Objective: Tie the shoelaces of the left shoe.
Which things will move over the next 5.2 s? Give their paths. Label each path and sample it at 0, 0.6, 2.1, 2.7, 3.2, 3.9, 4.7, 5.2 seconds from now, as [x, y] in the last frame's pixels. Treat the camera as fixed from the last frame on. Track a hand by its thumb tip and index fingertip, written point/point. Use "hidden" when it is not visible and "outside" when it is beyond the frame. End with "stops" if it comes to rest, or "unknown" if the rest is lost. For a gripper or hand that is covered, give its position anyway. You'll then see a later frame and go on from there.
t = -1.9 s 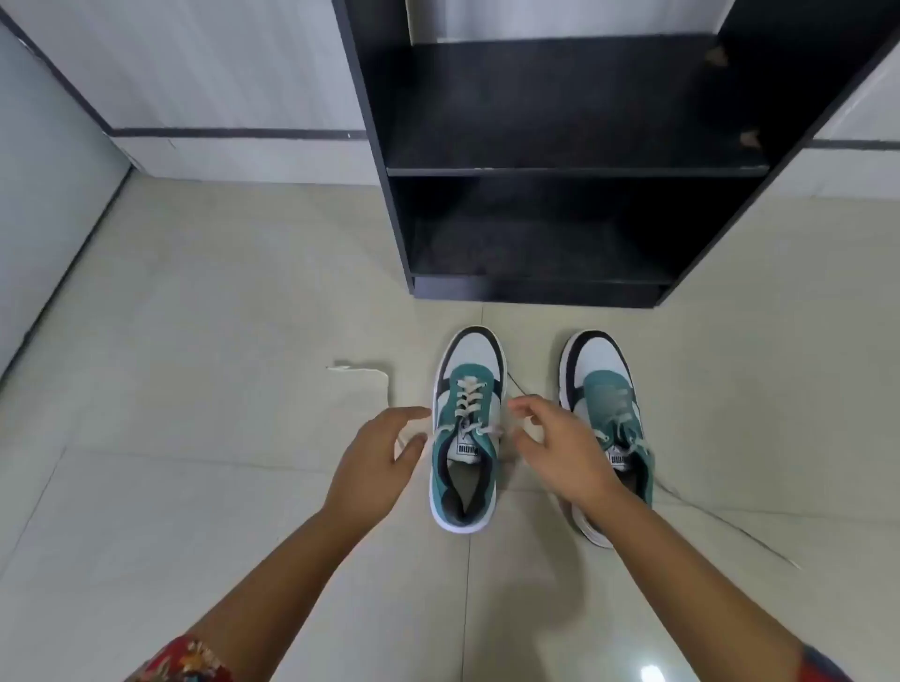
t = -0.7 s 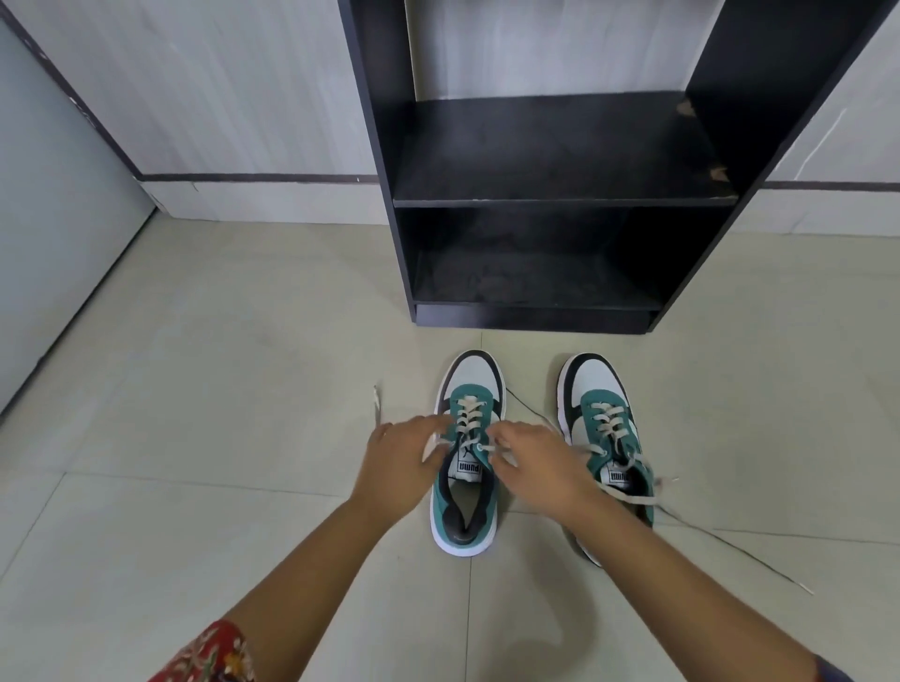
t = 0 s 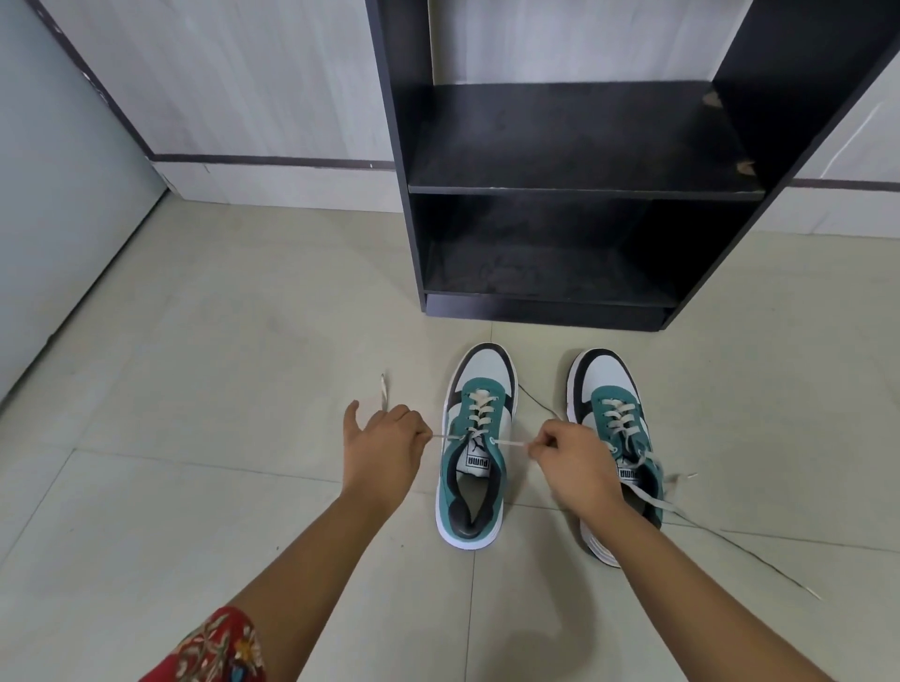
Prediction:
beige shoelace: [477, 437] [478, 434] [479, 423] [453, 417] [475, 415] [481, 413] [478, 440] [478, 442]
left hand: [420, 426]/[423, 435] [450, 432]/[454, 440] [452, 388]/[492, 435] [443, 384]/[445, 417] [451, 400]/[458, 413] [393, 388]/[372, 428] [448, 446]/[451, 438] [422, 436]/[426, 430]
right hand: [534, 444]/[536, 457] [495, 452]/[498, 476] [467, 423]/[480, 456] [440, 421]/[456, 433] [479, 423]/[471, 376] [583, 368]/[598, 402] [493, 467]/[500, 446] [532, 461]/[534, 451]

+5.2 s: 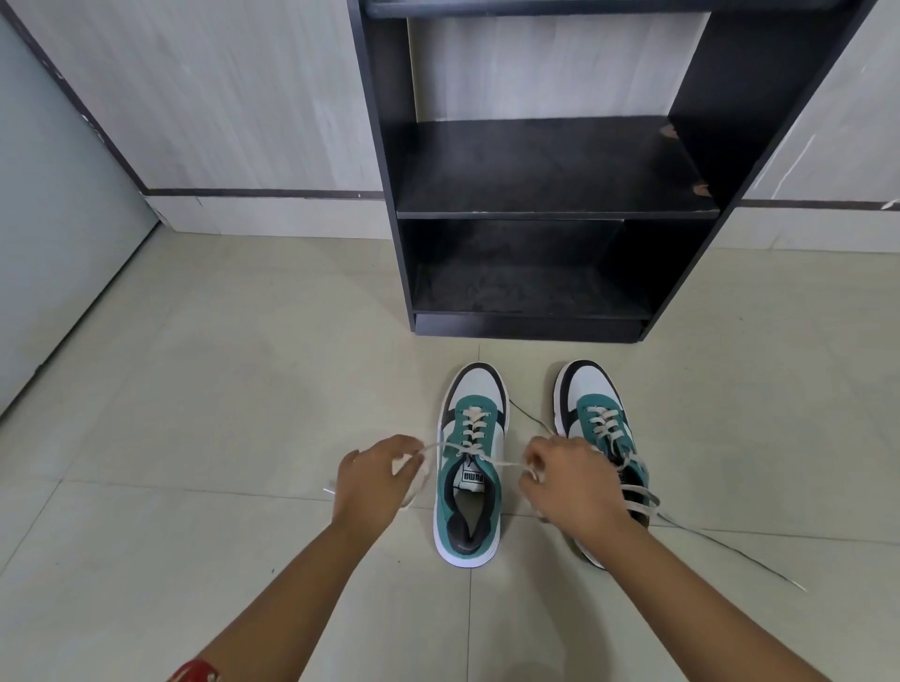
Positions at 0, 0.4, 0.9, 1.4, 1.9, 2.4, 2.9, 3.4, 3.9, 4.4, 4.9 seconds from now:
beige shoelace: [471, 451] [470, 452] [473, 453] [477, 418] [475, 430] [472, 455] [473, 462] [473, 438] [481, 428] [472, 436] [477, 453]
left hand: [416, 448]/[420, 443] [445, 446]/[444, 451] [421, 433]/[439, 446] [455, 423]/[478, 418] [468, 429]/[479, 437] [439, 449]/[429, 466] [424, 446]/[437, 467] [429, 410]/[459, 421] [472, 431]/[487, 407] [469, 442]/[457, 410] [427, 464]/[432, 482]
right hand: [524, 468]/[525, 458] [491, 456]/[491, 459] [503, 443]/[498, 463] [488, 435]/[467, 415] [481, 449]/[479, 438] [512, 449]/[511, 467] [507, 467]/[516, 477] [502, 423]/[485, 440] [489, 431]/[468, 417] [487, 427]/[471, 417] [501, 433]/[486, 427]

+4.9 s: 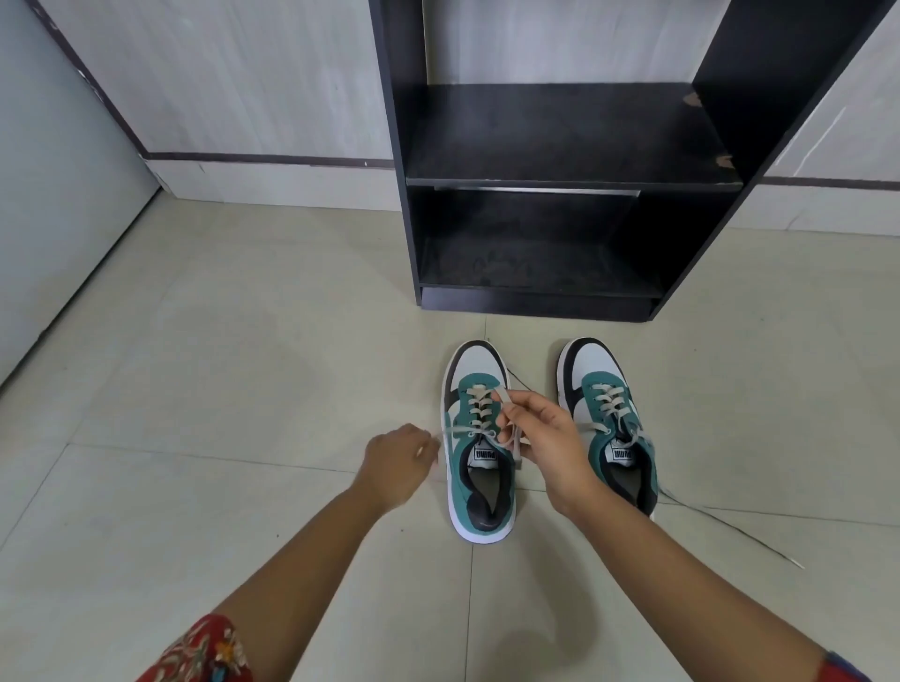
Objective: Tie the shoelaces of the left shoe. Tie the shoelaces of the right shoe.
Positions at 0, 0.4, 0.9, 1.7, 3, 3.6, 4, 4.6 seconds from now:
teal and white sneaker: [480, 442] [480, 442] [480, 442] [480, 442] [478, 448] [461, 444] [460, 440] [451, 431]
teal and white sneaker: [609, 436] [609, 436] [609, 436] [609, 436] [609, 436] [609, 436] [609, 436] [588, 467]
beige shoelace: [482, 426] [479, 408] [483, 409] [484, 429] [481, 444] [464, 435] [483, 446] [452, 429]
beige shoelace: [617, 422] [617, 422] [617, 422] [617, 422] [617, 422] [617, 422] [607, 425] [585, 450]
left hand: [432, 436]/[436, 455] [460, 401]/[475, 410] [478, 397]/[476, 400] [467, 414]/[471, 408] [411, 430]/[417, 424] [452, 467]/[436, 417] [470, 435]/[471, 387] [565, 451]/[570, 434]
right hand: [508, 407]/[493, 400] [490, 405]/[488, 397] [491, 413]/[486, 405] [488, 397]/[478, 415] [553, 441]/[567, 447] [481, 474]/[484, 439] [585, 436]/[577, 419] [604, 494]/[607, 459]

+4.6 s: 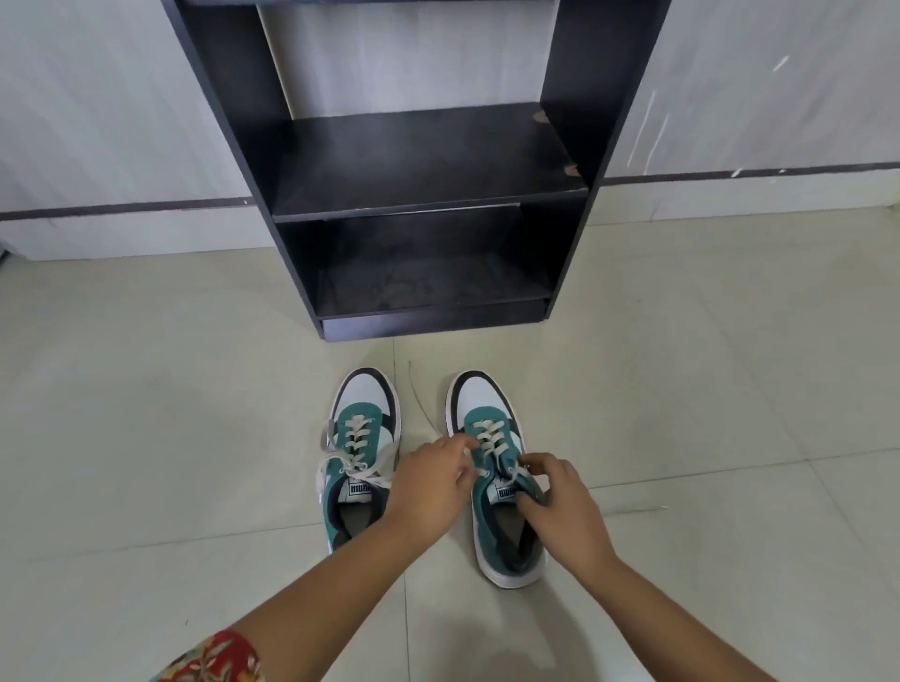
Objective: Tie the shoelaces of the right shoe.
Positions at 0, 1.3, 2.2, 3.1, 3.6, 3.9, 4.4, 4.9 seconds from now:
beige shoelace: [496, 456] [499, 471] [494, 470] [501, 441] [496, 451] [501, 443] [500, 440] [493, 433]
left hand: [474, 462]/[478, 443] [450, 466]/[451, 452] [449, 466]/[444, 469] [491, 430]/[478, 441] [484, 448]/[473, 458] [502, 419]/[508, 436] [491, 412]/[493, 410] [480, 422]/[463, 454]
right hand: [517, 495]/[517, 461] [538, 489]/[550, 492] [544, 480]/[540, 494] [512, 444]/[491, 442] [519, 455]/[498, 459] [503, 455]/[497, 476] [508, 449]/[508, 440] [511, 451]/[505, 455]

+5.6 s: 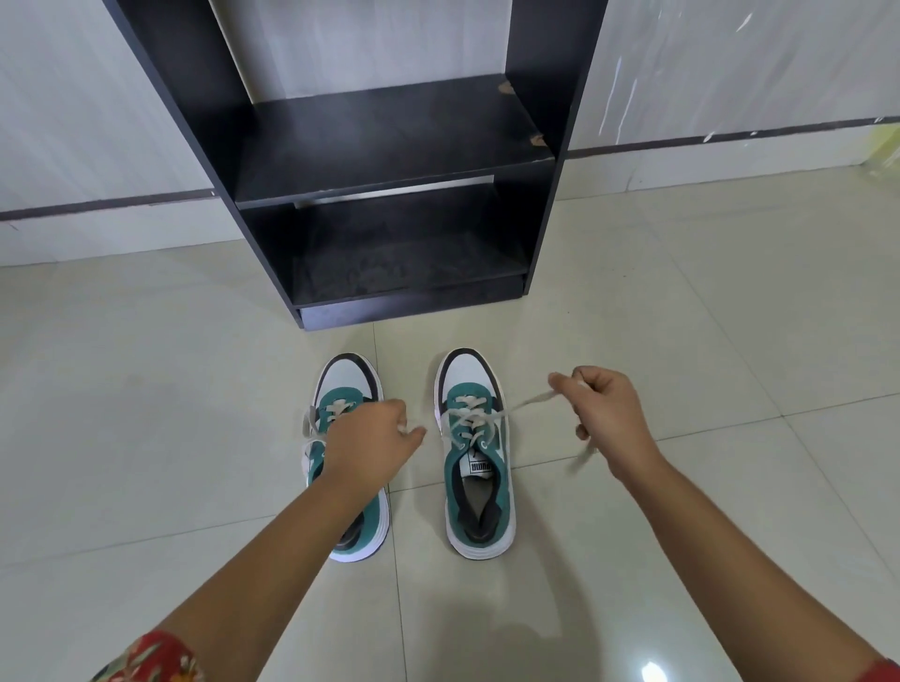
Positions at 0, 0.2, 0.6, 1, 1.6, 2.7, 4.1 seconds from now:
beige shoelace: [477, 415] [476, 429] [475, 435] [474, 437] [473, 444] [471, 417] [470, 432]
left hand: [423, 417]/[400, 430] [399, 453]/[407, 434] [452, 440]/[445, 440] [456, 439]/[458, 426] [447, 435]/[445, 431] [451, 416]/[471, 414] [447, 431]/[447, 425]
right hand: [552, 376]/[585, 403] [559, 456]/[573, 445] [502, 438]/[512, 448] [499, 448]/[493, 431] [496, 437]/[493, 440] [482, 424]/[464, 422] [484, 403]/[486, 434]

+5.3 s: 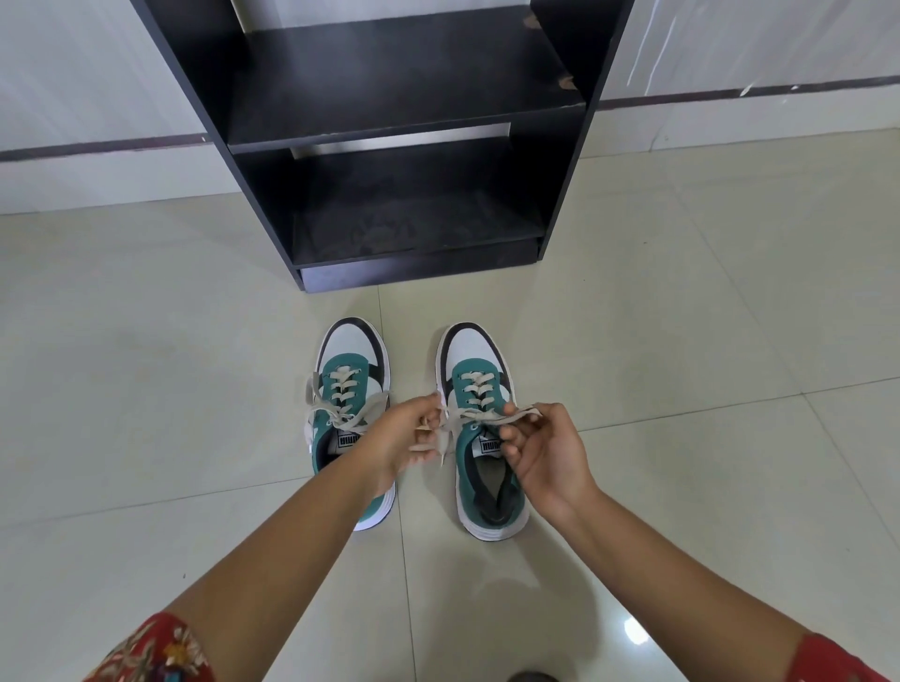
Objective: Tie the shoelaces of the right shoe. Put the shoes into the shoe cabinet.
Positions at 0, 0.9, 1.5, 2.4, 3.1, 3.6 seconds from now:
teal and white sneaker: [349, 420] [349, 420] [348, 422] [304, 304] outside outside
teal and white sneaker: [481, 429] [481, 429] [479, 437] [442, 297] outside outside
beige shoelace: [343, 418] [343, 418] [345, 419] [300, 299] outside outside
beige shoelace: [481, 416] [484, 432] [476, 427] [445, 268] outside outside
left hand: [443, 395]/[440, 418] [453, 408]/[437, 421] [376, 489]/[347, 450] [310, 447]/[269, 439] outside outside
right hand: [528, 407]/[532, 417] [541, 417]/[550, 431] [509, 538]/[507, 476] [470, 418]/[495, 408] outside outside

